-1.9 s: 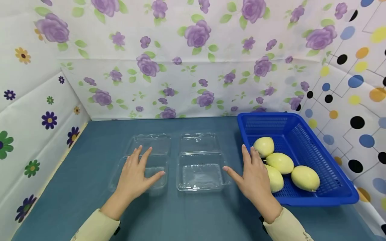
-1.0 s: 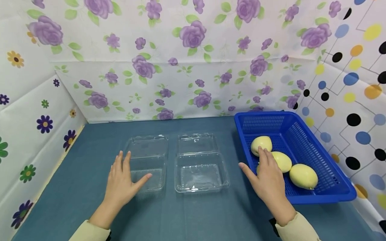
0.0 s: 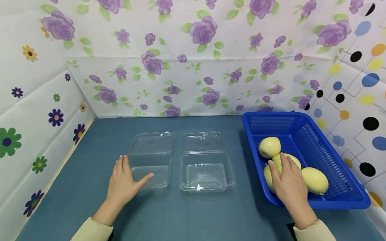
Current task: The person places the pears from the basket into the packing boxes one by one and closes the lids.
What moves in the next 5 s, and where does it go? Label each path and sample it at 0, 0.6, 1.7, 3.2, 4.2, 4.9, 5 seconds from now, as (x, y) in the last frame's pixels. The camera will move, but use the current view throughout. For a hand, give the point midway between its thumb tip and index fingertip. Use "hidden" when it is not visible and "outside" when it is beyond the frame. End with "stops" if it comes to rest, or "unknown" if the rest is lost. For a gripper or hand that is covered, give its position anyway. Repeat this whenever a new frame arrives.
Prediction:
pale yellow pear with stem: (274, 178) (274, 178) (273, 177) (271, 177) (273, 170) (270, 167) (270, 166)
left hand: (137, 163) (130, 167) (134, 175) stops
right hand: (271, 156) (274, 162) (270, 174) (268, 176) (272, 171) (270, 167) (270, 167)

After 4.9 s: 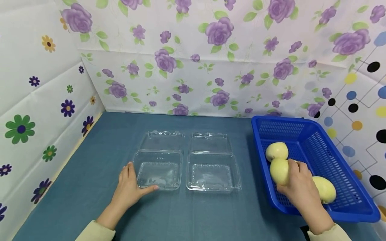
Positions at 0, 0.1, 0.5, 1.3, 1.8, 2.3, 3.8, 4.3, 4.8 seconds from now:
pale yellow pear with stem: (280, 172) (280, 172) (280, 171) (273, 170) (260, 169) (244, 169) (200, 171) (191, 169) (184, 168)
right hand: (278, 172) (278, 172) (278, 171) (271, 170) (258, 169) (242, 169) (198, 170) (189, 169) (182, 167)

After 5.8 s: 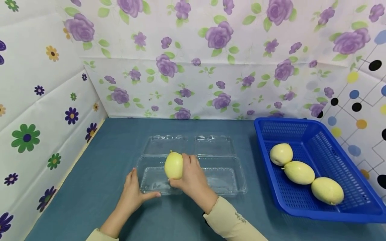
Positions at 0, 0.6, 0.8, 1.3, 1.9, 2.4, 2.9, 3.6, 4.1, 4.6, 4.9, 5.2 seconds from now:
pale yellow pear with stem: (175, 166) (171, 167) (170, 168) (169, 170) stops
right hand: (174, 166) (170, 167) (169, 167) (168, 169) (168, 171) (168, 171) (167, 172) (165, 168) (166, 164) (167, 165) (172, 162) (177, 160)

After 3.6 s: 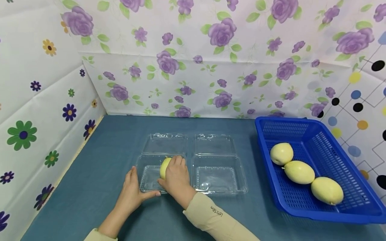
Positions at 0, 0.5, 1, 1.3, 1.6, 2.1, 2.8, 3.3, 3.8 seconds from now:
right hand: (165, 166) (166, 163) (168, 164) (173, 161) (178, 159) (187, 155) (207, 152) (229, 151) (267, 153)

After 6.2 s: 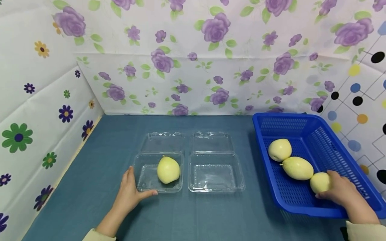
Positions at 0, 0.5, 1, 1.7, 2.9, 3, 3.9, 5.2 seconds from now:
large pale yellow pear: (324, 186) (323, 186) (324, 188) (325, 183) (315, 171) (312, 169) (290, 166) (235, 163)

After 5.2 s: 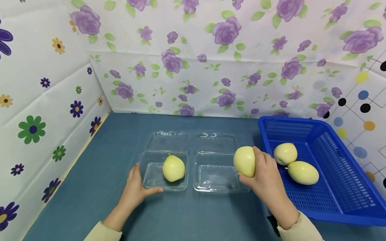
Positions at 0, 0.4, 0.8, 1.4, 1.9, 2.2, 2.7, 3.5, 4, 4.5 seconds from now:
large pale yellow pear: (246, 162) (230, 159) (216, 156) (190, 158) (176, 159) (169, 161) (161, 163) (153, 163) stops
right hand: (243, 159) (228, 157) (212, 154) (189, 156) (175, 157) (168, 160) (160, 162) (152, 161) stops

